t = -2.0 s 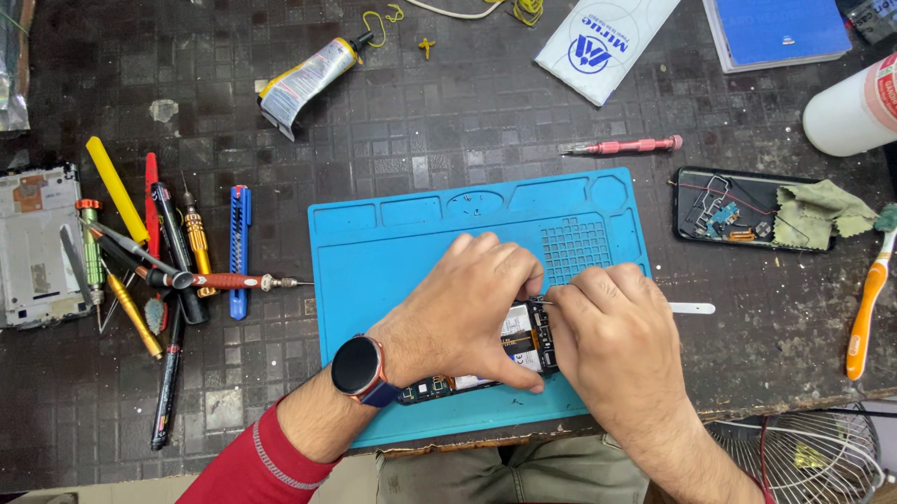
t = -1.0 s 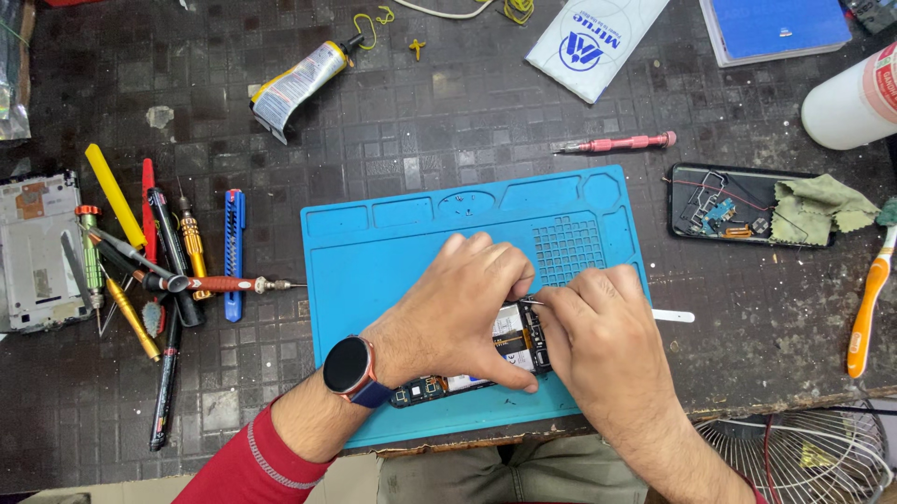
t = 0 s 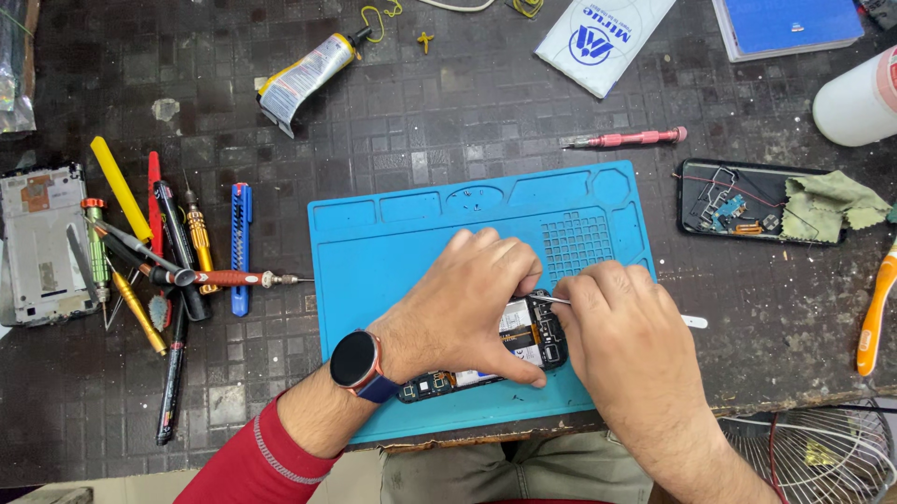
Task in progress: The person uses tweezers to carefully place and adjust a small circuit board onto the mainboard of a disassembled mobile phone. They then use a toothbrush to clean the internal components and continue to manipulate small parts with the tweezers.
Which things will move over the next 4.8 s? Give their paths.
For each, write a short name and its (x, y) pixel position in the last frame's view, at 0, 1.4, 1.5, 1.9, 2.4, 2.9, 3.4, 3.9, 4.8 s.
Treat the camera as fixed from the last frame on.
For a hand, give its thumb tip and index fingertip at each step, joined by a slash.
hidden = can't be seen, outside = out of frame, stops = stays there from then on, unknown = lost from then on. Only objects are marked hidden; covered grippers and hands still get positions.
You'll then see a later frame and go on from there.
metal tweezers: (618, 309) (614, 306) (615, 304) (727, 255) (714, 231) (724, 237) (647, 278) (644, 277) (627, 274)
left hand: (539, 384)/(518, 292) (537, 382)/(516, 291) (537, 383)/(515, 292) (539, 386)/(523, 294) (538, 387)/(525, 298) (536, 387)/(529, 307) (536, 388)/(527, 307) (538, 393)/(552, 261) (540, 395)/(555, 263)
right hand: (557, 312)/(568, 295) (550, 306)/(556, 292) (558, 302)/(563, 287) (790, 274)/(787, 267) (761, 264)/(718, 278) (715, 294)/(704, 290) (592, 286)/(611, 273) (588, 282)/(603, 274) (574, 281)/(588, 274)

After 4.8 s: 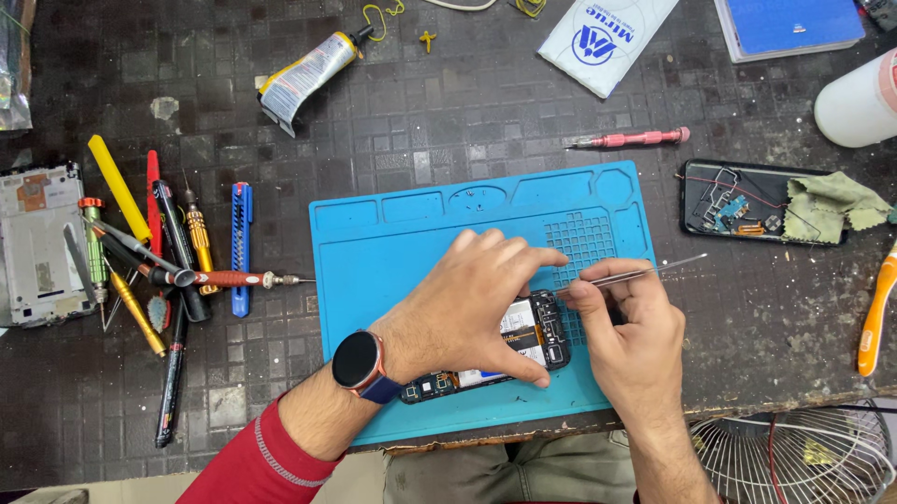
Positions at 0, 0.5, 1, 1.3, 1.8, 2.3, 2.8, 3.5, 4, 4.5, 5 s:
metal tweezers: (631, 274) (631, 278) (630, 279) (630, 278) (629, 281) (622, 285) (619, 296) (623, 281) (622, 283) (621, 279) (605, 271)
right hand: (578, 281)/(591, 275) (574, 286)/(592, 277) (572, 288)/(592, 279) (572, 287)/(591, 278) (570, 290)/(588, 278) (567, 290)/(582, 280) (562, 293)/(579, 284) (559, 289)/(576, 279) (559, 290)/(575, 282) (563, 288)/(574, 279) (561, 280)/(568, 277)

